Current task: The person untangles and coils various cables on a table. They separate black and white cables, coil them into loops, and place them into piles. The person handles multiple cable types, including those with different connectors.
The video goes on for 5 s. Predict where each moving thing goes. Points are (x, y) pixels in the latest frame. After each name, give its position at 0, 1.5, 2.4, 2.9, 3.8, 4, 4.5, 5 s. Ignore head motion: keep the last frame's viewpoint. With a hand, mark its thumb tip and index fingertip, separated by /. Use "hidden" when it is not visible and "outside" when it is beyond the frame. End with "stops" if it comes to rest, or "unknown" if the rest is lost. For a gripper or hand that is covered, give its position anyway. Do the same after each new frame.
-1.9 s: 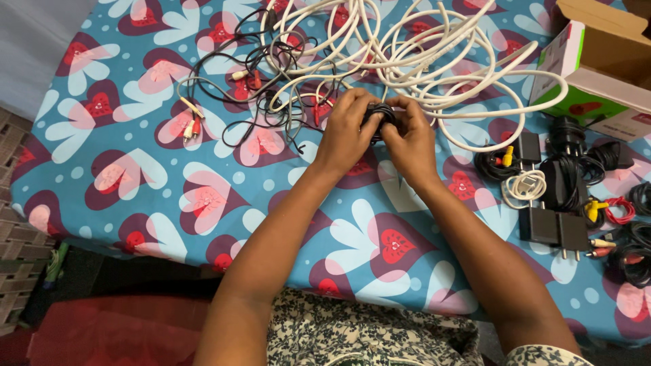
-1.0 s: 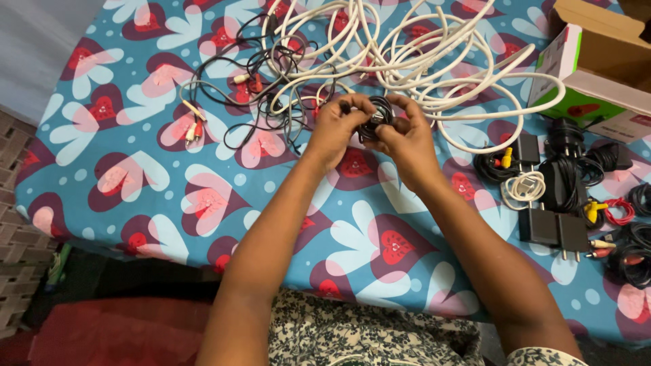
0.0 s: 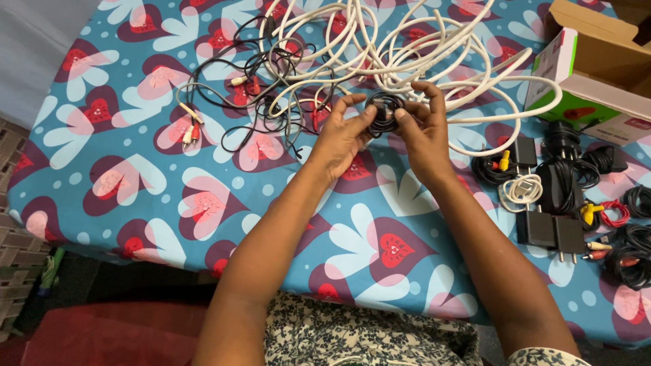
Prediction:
coiled black USB cable: (384, 113) (398, 113) (646, 182) (627, 183) stops
thin black cable: (257, 128) (257, 128) (257, 128) (257, 128) (425, 26) (474, 31) (520, 18) (415, 117)
tangled dark cables with red and white plugs: (242, 86) (242, 86) (242, 86) (242, 86) (266, 76) (251, 76) (237, 79) (247, 93)
left hand: (370, 111)/(365, 101) (385, 125)/(388, 121) (612, 180)/(626, 169) (622, 158)/(630, 153) (303, 95)/(291, 75) (273, 84)/(269, 65) (215, 101)/(206, 96) (391, 96)/(376, 46)
right hand: (401, 115)/(411, 89) (411, 103)/(406, 98) (644, 167)/outside outside outside outside outside (426, 56)/(417, 55)

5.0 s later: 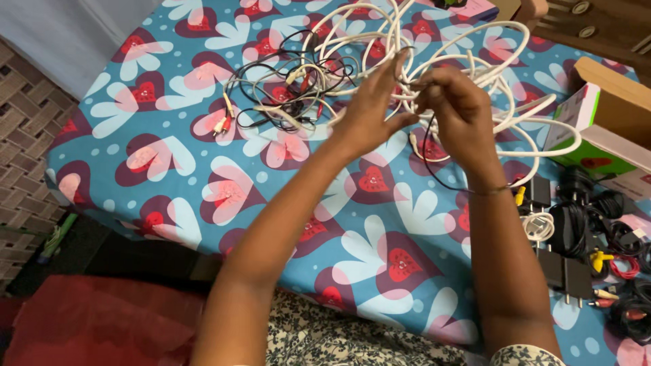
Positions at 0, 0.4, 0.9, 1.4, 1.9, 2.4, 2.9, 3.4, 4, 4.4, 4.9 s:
thin black cable: (427, 137) (493, 69) (512, 70) (418, 105) (417, 101) (484, 94) (474, 86) (477, 87) (399, 104) (394, 109) (418, 133)
long thick white cable: (437, 81) (437, 81) (437, 81) (424, 91) (433, 93) (432, 98) (442, 77) stops
left hand: (408, 115)/(401, 69) (407, 133)/(410, 117) (375, 95)/(377, 87) (402, 45)/(395, 43) (399, 109)/(397, 91) (389, 90)/(399, 75) (455, 88)/(465, 62) (414, 73)/(413, 82) (403, 55)/(411, 30) (405, 70)/(409, 54) (412, 104)/(426, 101)
right hand: (445, 80)/(436, 79) (633, 71)/(622, 62) (595, 90)/(593, 71) (438, 103)/(438, 78) (421, 102)/(424, 93) (499, 88)/(500, 91) (481, 93)/(472, 102) (508, 91)/(513, 90) (399, 115)/(404, 117) (392, 127)/(398, 132) (426, 120)/(434, 104)

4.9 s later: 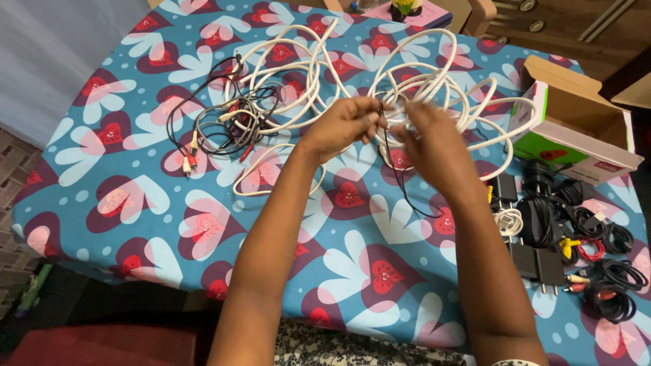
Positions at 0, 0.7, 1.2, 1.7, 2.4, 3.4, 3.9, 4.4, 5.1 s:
thin black cable: (388, 142) (393, 120) (393, 121) (349, 132) (388, 135) (374, 137) (367, 130) (321, 137) (304, 113)
left hand: (377, 115)/(390, 111) (384, 126)/(393, 129) (382, 125)/(388, 135) (345, 85)/(355, 85) (366, 161)/(375, 164) (366, 146)/(369, 146) (352, 132)/(367, 141) (311, 107)/(324, 103) (289, 96)/(303, 95)
right hand: (390, 133)/(395, 117) (398, 112)/(400, 109) (398, 113)/(400, 111) (351, 146)/(351, 145) (404, 105)/(402, 104) (389, 131)/(390, 127) (381, 136)/(376, 127) (325, 194)/(333, 188) (357, 192)/(356, 191)

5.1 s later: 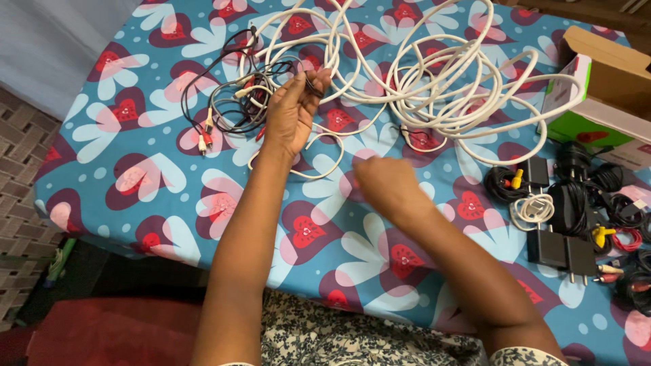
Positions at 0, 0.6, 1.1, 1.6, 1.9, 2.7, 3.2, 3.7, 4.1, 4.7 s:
thin black cable: (317, 94) (371, 109) (398, 94) (391, 103) (375, 108) (367, 118) (350, 109) (338, 109) (370, 113) (377, 133)
left hand: (302, 75)/(317, 74) (363, 109)/(367, 110) (334, 109)/(334, 109) (341, 115)/(338, 125) (340, 116)/(337, 126) (354, 115)/(361, 135) (334, 90)/(351, 96) (332, 91)/(342, 81) (365, 117)/(374, 115) (371, 135)/(384, 140)
right hand: (370, 179)/(370, 177) (398, 139)/(393, 133) (472, 93)/(477, 89) (459, 103)/(464, 78) (415, 116)/(402, 92) (379, 119)/(374, 112) (359, 148)/(352, 125) (352, 150)/(350, 129) (366, 129)/(377, 125) (383, 117)/(379, 127)

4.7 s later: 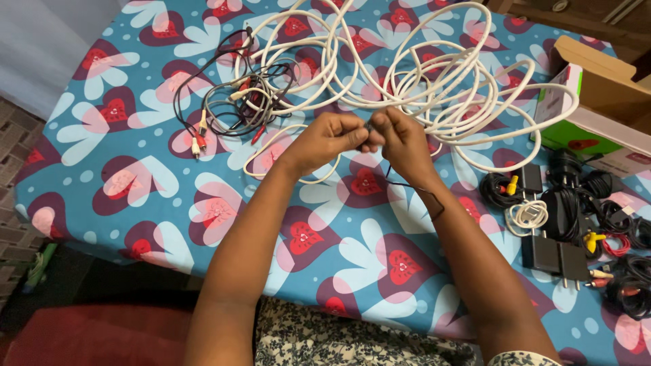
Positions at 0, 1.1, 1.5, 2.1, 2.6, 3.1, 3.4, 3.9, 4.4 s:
thin black cable: (372, 132) (369, 116) (371, 129) (369, 125) (380, 125) (376, 136) (368, 134) (374, 127) (367, 142)
left hand: (367, 135)/(379, 139) (357, 115)/(367, 117) (368, 118)/(384, 125) (368, 118)/(380, 125) (368, 125)/(383, 133) (373, 132)/(372, 135) (363, 123)/(361, 131) (368, 125)/(362, 129) (361, 133)/(356, 134)
right hand: (378, 116)/(375, 126) (396, 119)/(393, 116) (374, 132)/(370, 124) (375, 128)/(368, 120) (399, 111)/(377, 107) (380, 134)/(382, 128) (373, 131)/(384, 106) (376, 132)/(375, 124) (365, 147)/(366, 133)

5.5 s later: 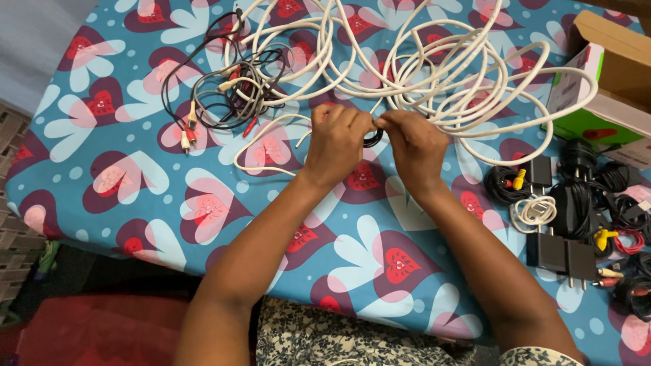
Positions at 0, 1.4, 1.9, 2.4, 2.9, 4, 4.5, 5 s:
thin black cable: (372, 134) (370, 139) (368, 135) (371, 131) (376, 142) (421, 135) (594, 137) (582, 129)
left hand: (369, 124)/(366, 125) (364, 130)/(365, 129) (364, 122)/(359, 126) (373, 118)/(365, 123) (378, 141)/(384, 117) (427, 129)/(428, 117) (571, 152)/(591, 134) (557, 137)/(570, 133)
right hand: (378, 124)/(385, 116) (373, 135)/(377, 124) (372, 132)/(376, 113) (377, 127)/(376, 116) (384, 127)/(374, 134) (432, 126)/(428, 118) (595, 139)/(609, 127) (582, 129)/(585, 123)

